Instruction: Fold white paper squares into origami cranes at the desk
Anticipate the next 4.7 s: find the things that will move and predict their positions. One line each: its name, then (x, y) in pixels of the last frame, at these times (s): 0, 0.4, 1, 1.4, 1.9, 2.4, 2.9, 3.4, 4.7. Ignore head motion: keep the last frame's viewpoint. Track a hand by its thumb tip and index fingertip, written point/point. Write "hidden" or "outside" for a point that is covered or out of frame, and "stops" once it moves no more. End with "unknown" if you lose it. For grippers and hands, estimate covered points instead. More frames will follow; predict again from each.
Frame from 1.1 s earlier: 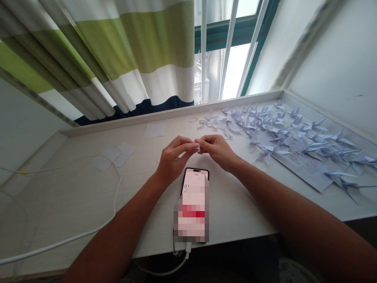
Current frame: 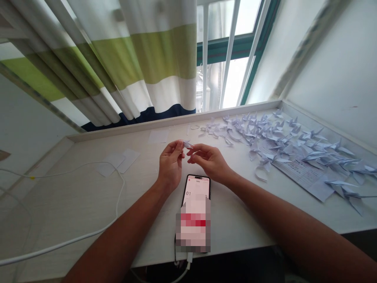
white origami crane: (187, 145) (192, 145) (195, 143) (195, 142) (193, 142) (192, 143) (191, 145) (194, 146) (196, 151)
left hand: (182, 141)/(182, 142) (190, 146)/(187, 147) (197, 151)/(194, 145) (194, 150)/(195, 148) (193, 148)/(191, 143) (196, 150)/(193, 144) (192, 146)/(192, 148) (197, 149)/(197, 147) (196, 151)/(198, 149)
right hand: (189, 156)/(187, 148) (192, 149)/(191, 146) (195, 147)/(196, 146) (194, 146)/(197, 146) (193, 147)/(194, 146) (193, 149)/(197, 145) (192, 150)/(193, 146) (195, 148)/(195, 140) (197, 154)/(195, 151)

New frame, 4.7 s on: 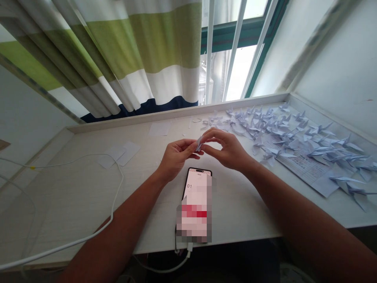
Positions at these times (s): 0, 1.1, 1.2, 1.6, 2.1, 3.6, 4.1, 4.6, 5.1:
left hand: (199, 144)/(201, 142) (202, 148)/(198, 142) (201, 148)/(198, 143) (203, 152)/(198, 146) (202, 149)/(197, 143) (202, 145)/(196, 137) (202, 146)/(196, 140) (203, 146)/(201, 142) (197, 140)/(198, 136)
right hand: (200, 147)/(198, 145) (200, 144)/(201, 143) (200, 144)/(199, 144) (202, 147)/(202, 149) (201, 148)/(200, 148) (203, 139)/(202, 144) (202, 142)/(203, 138) (199, 145)/(199, 146) (199, 146)/(197, 149)

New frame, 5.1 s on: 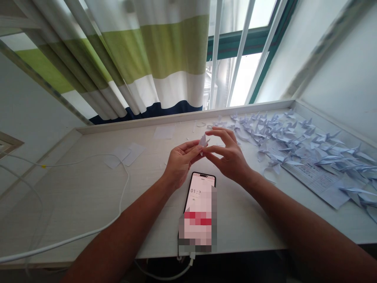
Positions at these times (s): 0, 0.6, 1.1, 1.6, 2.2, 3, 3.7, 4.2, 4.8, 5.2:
white origami crane: (203, 142) (202, 145) (205, 149) (207, 152) (205, 149) (202, 168) (198, 175) (198, 177) (198, 163) (202, 144)
left hand: (202, 145)/(203, 140) (202, 144)/(200, 143) (205, 147)/(205, 147) (209, 152)/(210, 150) (206, 149)/(206, 147) (205, 165)/(205, 167) (202, 173)/(201, 174) (203, 175)/(200, 176) (202, 163)/(200, 163) (201, 147)/(200, 144)
right hand: (203, 151)/(201, 153) (205, 144)/(206, 142) (206, 152)/(209, 148) (208, 150)/(208, 146) (209, 151)/(205, 149) (208, 166)/(208, 169) (209, 174)/(212, 179) (209, 175)/(209, 178) (211, 163)/(210, 167) (200, 149)/(200, 149)

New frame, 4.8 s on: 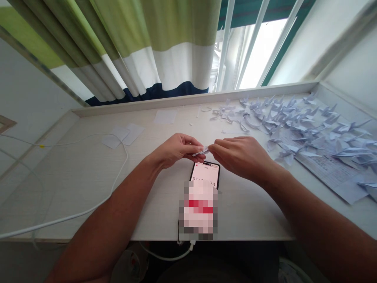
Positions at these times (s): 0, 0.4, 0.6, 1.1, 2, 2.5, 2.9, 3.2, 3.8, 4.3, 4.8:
white origami crane: (202, 151) (208, 130) (209, 130) (211, 130) (212, 133) (213, 134) (212, 137) (210, 134) (210, 133) (211, 134) (208, 127)
left hand: (207, 150)/(205, 151) (207, 133)/(205, 130) (208, 134)/(205, 131) (209, 138)/(208, 132) (211, 136)/(209, 133) (214, 138)/(211, 134) (219, 142)/(214, 133) (216, 139)/(210, 129) (213, 138)/(211, 127) (213, 139)/(211, 131) (209, 130)/(205, 128)
right hand: (216, 151)/(215, 155) (207, 135)/(206, 135) (210, 134)/(208, 136) (209, 137)/(210, 137) (216, 130)/(216, 137) (215, 132)/(216, 140) (214, 135)/(215, 142) (216, 129)/(214, 138) (214, 135)/(213, 134) (210, 138)/(207, 138) (207, 140)/(202, 136)

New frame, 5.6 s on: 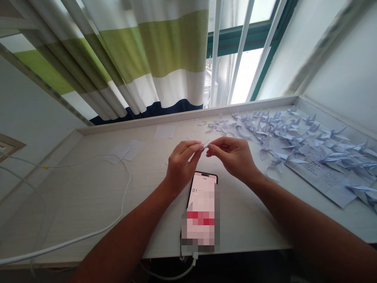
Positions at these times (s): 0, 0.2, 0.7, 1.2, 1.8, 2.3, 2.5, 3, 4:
white origami crane: (205, 148) (207, 149) (205, 147) (205, 148) (202, 143) (206, 154) (206, 155) (206, 156) (205, 152)
left hand: (203, 152)/(206, 147) (204, 154)/(209, 149) (204, 153)/(209, 147) (205, 149)/(204, 146) (202, 143)/(199, 141) (204, 147)/(205, 148) (202, 148)/(203, 151) (203, 149)/(204, 153) (198, 143)/(200, 146)
right hand: (206, 146)/(206, 148) (207, 145)/(206, 150) (205, 150)/(203, 154) (207, 150)/(204, 150) (201, 147)/(203, 140) (206, 150)/(211, 155) (207, 150)/(211, 153) (207, 152)/(209, 156) (207, 144)/(208, 147)

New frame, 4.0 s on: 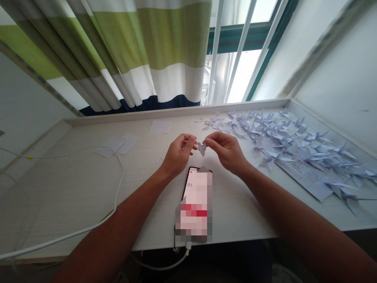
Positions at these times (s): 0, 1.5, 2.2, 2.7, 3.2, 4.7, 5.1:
white origami crane: (201, 148) (215, 141) (271, 109) (288, 128) hidden hidden hidden
white paper square: (110, 146) (110, 146) (110, 146) (110, 146) (110, 146) (196, 130) (196, 132)
left hand: (195, 138)/(197, 141) (212, 143)/(208, 133) (267, 117)/(268, 106) (277, 120)/(278, 124) (146, 117)/(149, 122) (185, 126)/(180, 125) (188, 136)/(186, 128)
right hand: (204, 140)/(204, 143) (214, 139)/(216, 143) (277, 110)/(273, 113) (297, 131)/(295, 132) (208, 110)/(212, 118) (206, 128)/(206, 125) (209, 131)/(207, 125)

